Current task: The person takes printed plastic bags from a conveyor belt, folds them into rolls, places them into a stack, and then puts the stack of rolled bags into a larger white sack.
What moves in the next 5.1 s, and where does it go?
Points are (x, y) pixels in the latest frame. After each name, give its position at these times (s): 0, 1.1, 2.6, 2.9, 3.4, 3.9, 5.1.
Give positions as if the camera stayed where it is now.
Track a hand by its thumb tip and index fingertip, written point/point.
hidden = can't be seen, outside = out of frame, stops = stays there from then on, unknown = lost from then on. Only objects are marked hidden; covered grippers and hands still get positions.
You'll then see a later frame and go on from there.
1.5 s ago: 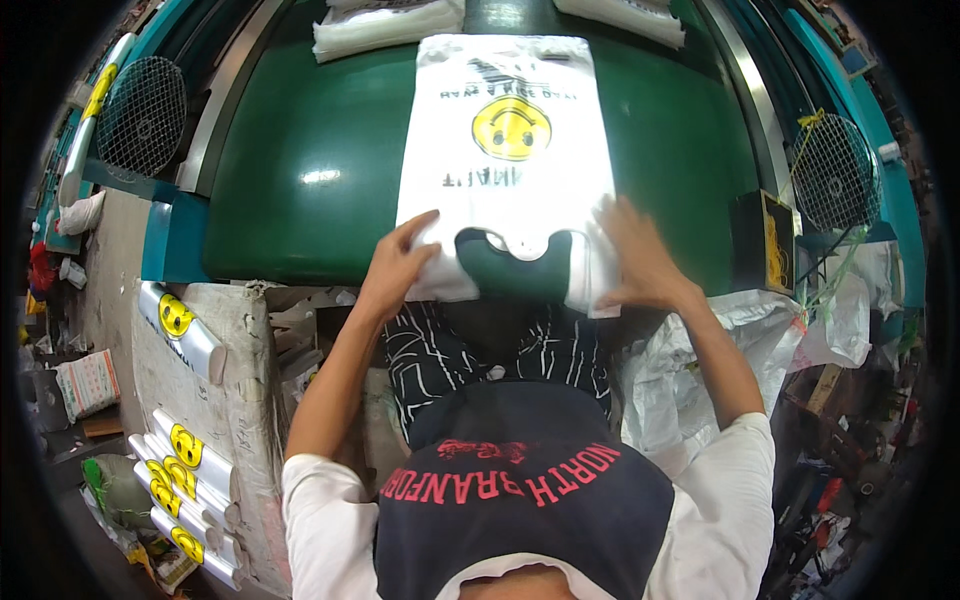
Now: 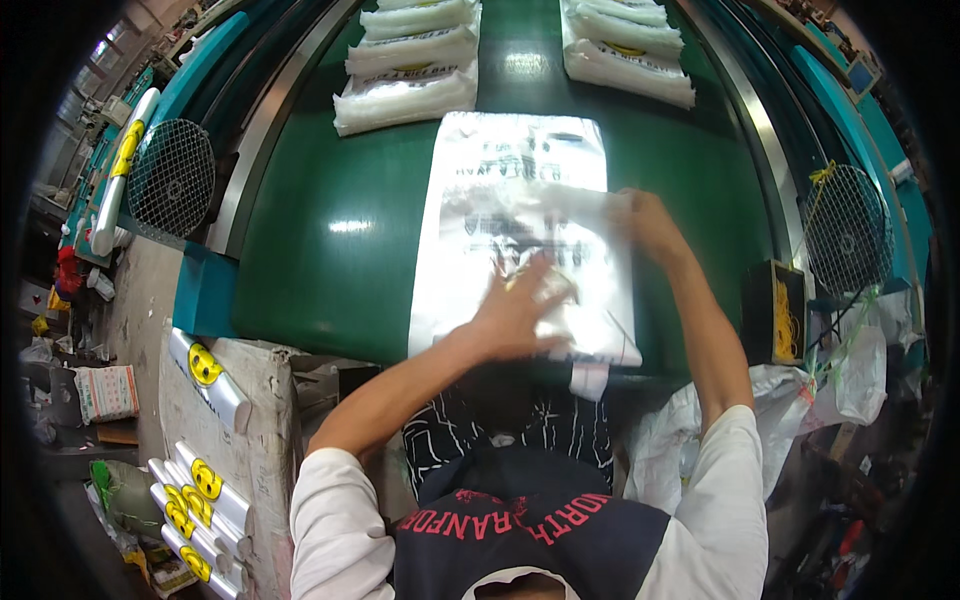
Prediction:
smiley-print plastic bag bundle: (543, 270) (544, 279) (369, 409) (196, 416) (204, 401) stops
smiley-print plastic bag bundle: (507, 157) (507, 157) (507, 157) (507, 157) (510, 233) (537, 245) (549, 275)
left hand: (555, 344)/(563, 288) (534, 270)/(504, 243) (339, 393)/(342, 388) (189, 411)/(200, 419) (379, 367)/(380, 317) (492, 308)/(493, 297) (549, 336)/(559, 279)
right hand: (612, 219)/(612, 220) (743, 249)/(746, 253) (568, 420)/(534, 364) (610, 364)/(597, 289) (619, 352)/(604, 319) (618, 339)/(610, 325) (615, 232)/(616, 216)

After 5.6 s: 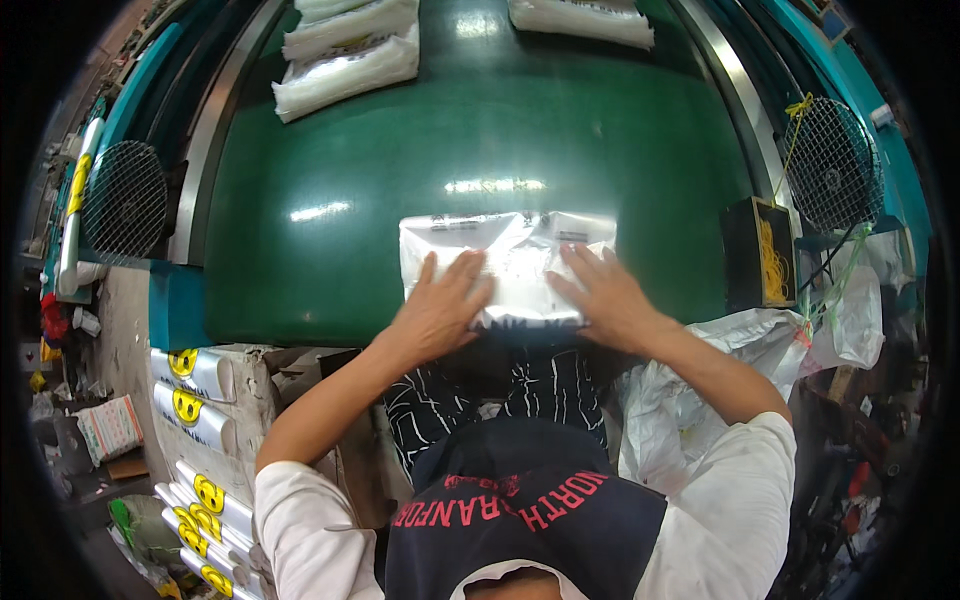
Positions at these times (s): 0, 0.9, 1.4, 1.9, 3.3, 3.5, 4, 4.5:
smiley-print plastic bag bundle: (510, 267) (524, 284) (643, 295) (345, 381) (201, 467) stops
smiley-print plastic bag bundle: (346, 75) (346, 75) (346, 75) (346, 75) (441, 174) (496, 68) (473, 178) (456, 175)
left hand: (481, 325)/(480, 272) (519, 281)/(503, 283) (609, 321)/(601, 303) (317, 401)/(321, 380) (363, 232)/(366, 204) (324, 162)/(332, 129) (374, 165)/(344, 156) (389, 250)/(382, 209)
right hand: (572, 311)/(570, 268) (773, 244)/(779, 245) (659, 294)/(653, 267) (466, 382)/(427, 349) (560, 210)/(546, 197) (717, 37)/outside (487, 157)/(473, 115) (498, 267)/(498, 225)

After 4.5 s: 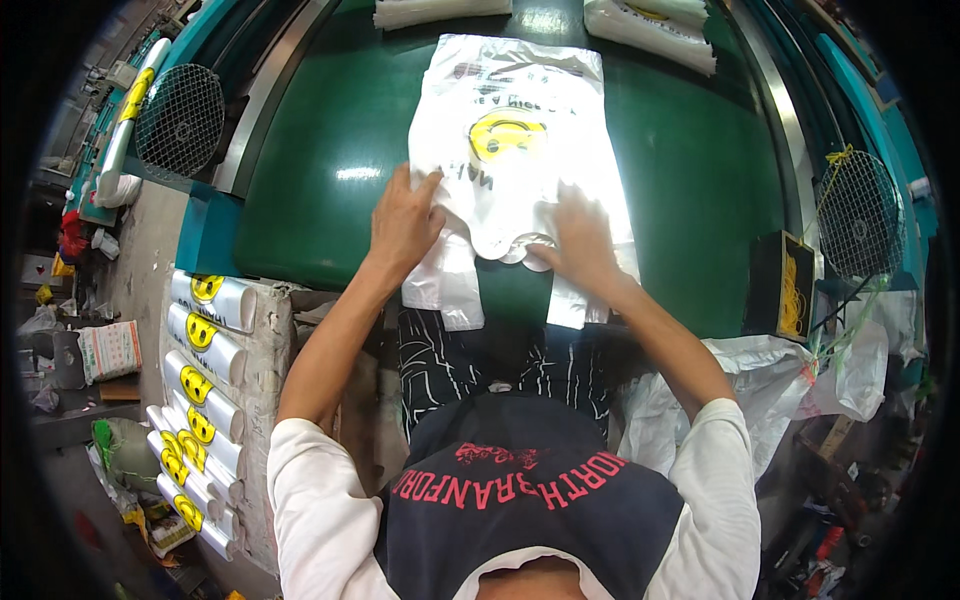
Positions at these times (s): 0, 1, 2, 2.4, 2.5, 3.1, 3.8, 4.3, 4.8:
smiley-print plastic bag bundle: (513, 157) (528, 172) (543, 215) (546, 231) (540, 232) (550, 205) (570, 245) (637, 278) (232, 318)
left hand: (439, 211)/(441, 172) (536, 209)/(529, 194) (562, 282)/(574, 227) (530, 261)/(547, 203) (513, 283)/(527, 219) (509, 200)/(503, 160) (549, 248)/(545, 242) (605, 308)/(615, 290) (235, 326)/(248, 314)
right hand: (537, 249)/(545, 210) (575, 211)/(568, 212) (622, 163)/(623, 162) (601, 257)/(606, 215) (583, 285)/(587, 237) (661, 192)/(668, 191) (790, 296)/(796, 295) (670, 283)/(669, 245) (514, 330)/(492, 270)

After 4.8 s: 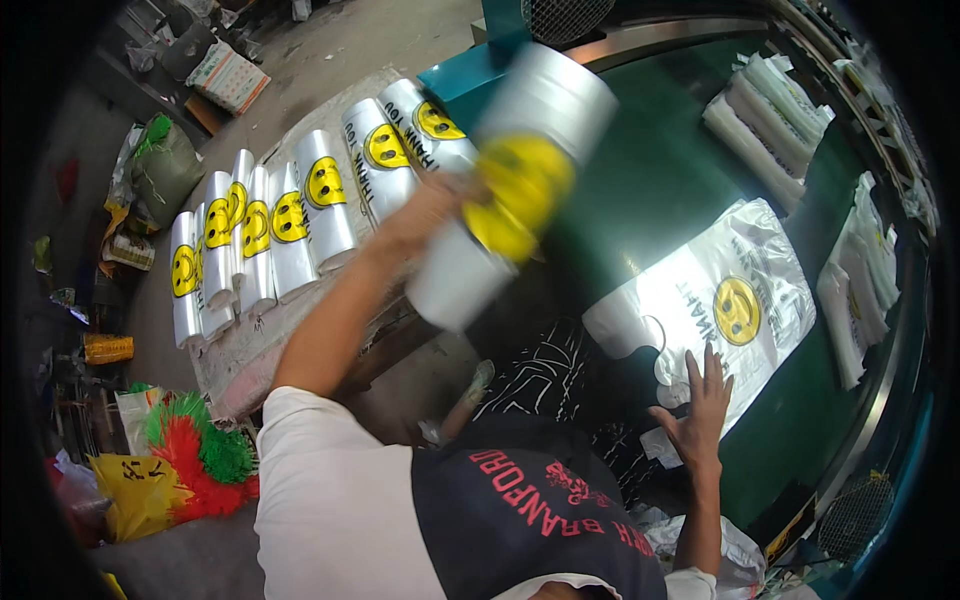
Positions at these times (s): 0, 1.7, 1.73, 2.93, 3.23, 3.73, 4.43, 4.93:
smiley-print plastic bag bundle: (513, 192) (343, 169) stops
smiley-print plastic bag bundle: (730, 310) (763, 324) (762, 323) (729, 364) (722, 374) (735, 369) (755, 442) (782, 468)
left hand: (471, 191)/(482, 193) (723, 370)/(732, 347) (716, 382)/(738, 349) (690, 383)/(729, 384) (657, 383)/(698, 357) (718, 348)/(730, 316) (749, 427)/(727, 409) (762, 464)/(751, 458)
right hand: (663, 417)/(692, 365) (757, 382)/(747, 367) (758, 378)/(749, 359) (753, 409)/(767, 390) (708, 436)/(732, 404) (782, 389)/(787, 392) (793, 518)/(796, 522) (780, 484)/(791, 483)

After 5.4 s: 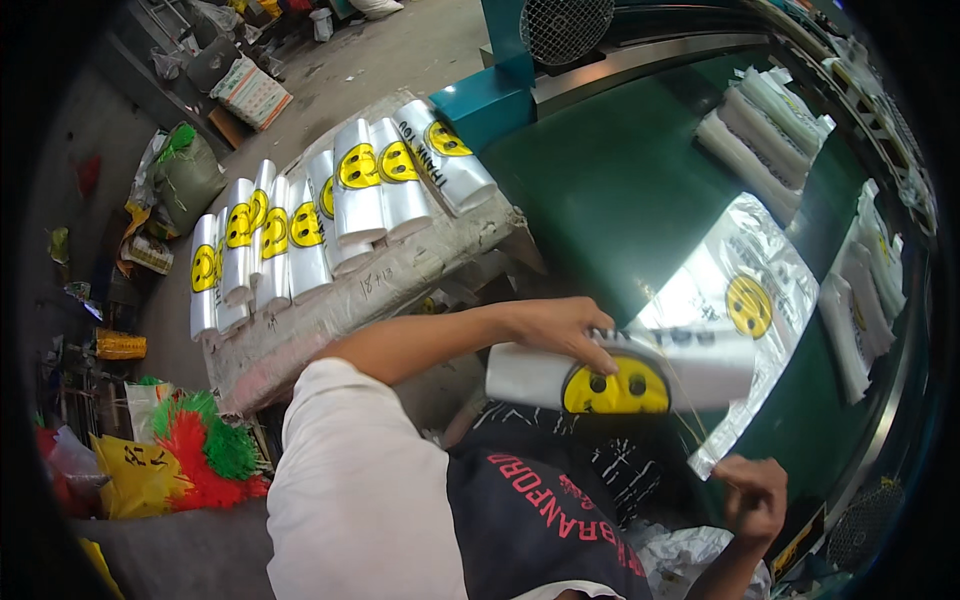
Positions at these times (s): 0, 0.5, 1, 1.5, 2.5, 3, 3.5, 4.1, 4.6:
smiley-print plastic bag bundle: (618, 372) (418, 161) stops
smiley-print plastic bag bundle: (747, 304) (753, 325) (744, 319) (731, 315) (723, 352) (715, 370) (716, 360) (724, 388) (769, 445)
left hand: (609, 372)/(600, 356) (523, 187)/(519, 134) (643, 317)/(665, 318) (692, 351)/(707, 330) (679, 419)/(723, 402) (695, 384)/(738, 361) (703, 347)/(724, 321) (737, 371)/(714, 373) (766, 431)/(757, 427)
right hand: (750, 495)/(749, 456) (755, 414)/(784, 386) (696, 479)/(737, 433) (738, 419)/(739, 409) (778, 360)/(772, 371) (736, 417)/(756, 399) (752, 354)/(752, 367) (807, 539)/(805, 543) (817, 544)/(817, 547)

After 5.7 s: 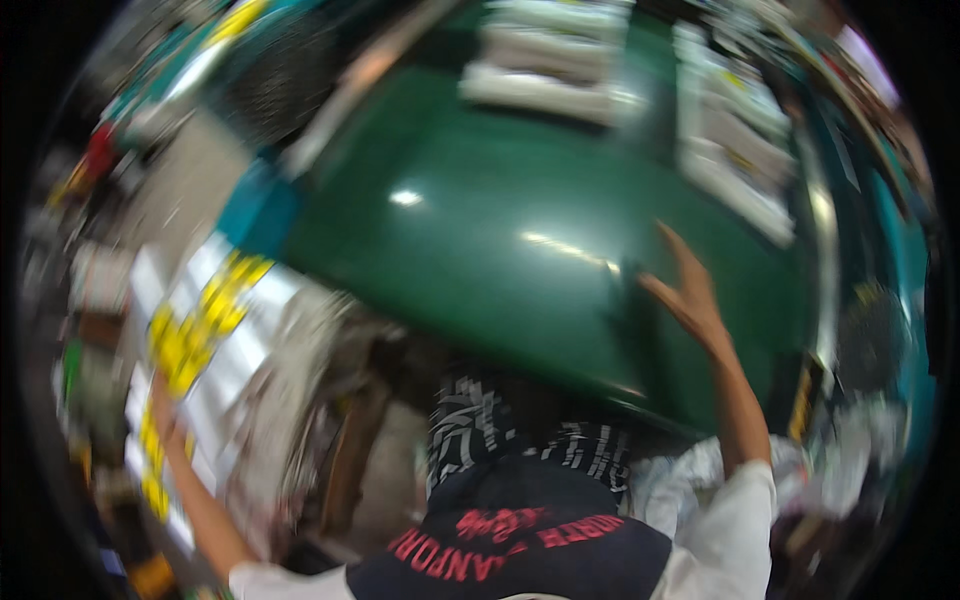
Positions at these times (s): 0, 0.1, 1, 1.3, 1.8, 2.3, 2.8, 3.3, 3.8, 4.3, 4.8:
smiley-print plastic bag bundle: (183, 360) (190, 393) stops
smiley-print plastic bag bundle: (738, 187) (738, 187) (629, 331) (628, 329) (630, 279) (615, 240) (620, 243) (611, 260) (612, 262) (613, 305) (607, 321)
stack of flat smiley-print plastic bags: hidden hidden (617, 346) (618, 344) (633, 297) (612, 254) (614, 256) (608, 262) stops
left hand: (180, 356)/(185, 357) (169, 379)/(157, 383) (504, 370)/(553, 332) (542, 355)/(567, 334) (628, 114)/(627, 112) (540, 290)/(521, 251) (555, 298)/(580, 258) (599, 315)/(588, 299) (607, 339)/(616, 293) (623, 385)/(659, 342) (611, 357)/(643, 316)
right hand: (646, 282)/(663, 221) (683, 244)/(716, 199) (681, 438)/(670, 404) (683, 419)/(681, 396) (808, 243)/(779, 226) (675, 355)/(718, 315) (678, 351)/(711, 315) (684, 385)/(685, 372) (663, 336)/(666, 309) (711, 281)/(711, 291) (688, 356)/(697, 319)

